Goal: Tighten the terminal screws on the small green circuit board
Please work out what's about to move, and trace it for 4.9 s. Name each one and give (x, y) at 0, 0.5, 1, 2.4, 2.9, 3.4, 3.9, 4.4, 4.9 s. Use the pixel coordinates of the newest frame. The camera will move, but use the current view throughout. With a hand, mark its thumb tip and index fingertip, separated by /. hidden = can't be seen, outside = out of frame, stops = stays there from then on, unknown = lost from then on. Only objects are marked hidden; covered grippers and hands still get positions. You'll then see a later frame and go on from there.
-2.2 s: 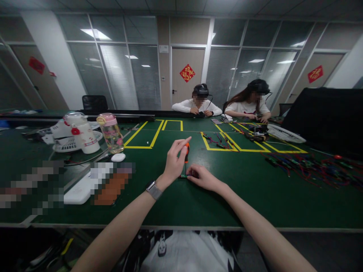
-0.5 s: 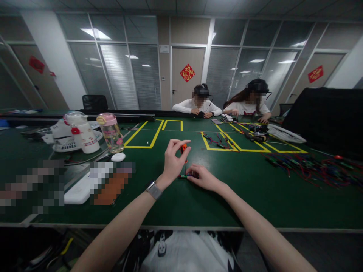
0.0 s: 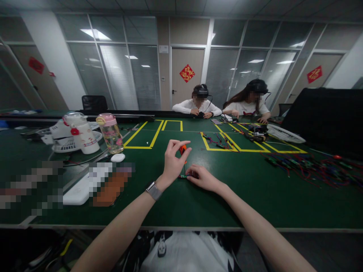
left hand: (189, 148)/(190, 141) (188, 148)/(190, 142) (187, 147)/(190, 142) (189, 152)/(193, 143) (184, 144)/(190, 138) (189, 152)/(192, 145) (188, 152)/(195, 142) (189, 154)/(197, 144) (189, 153)/(192, 145)

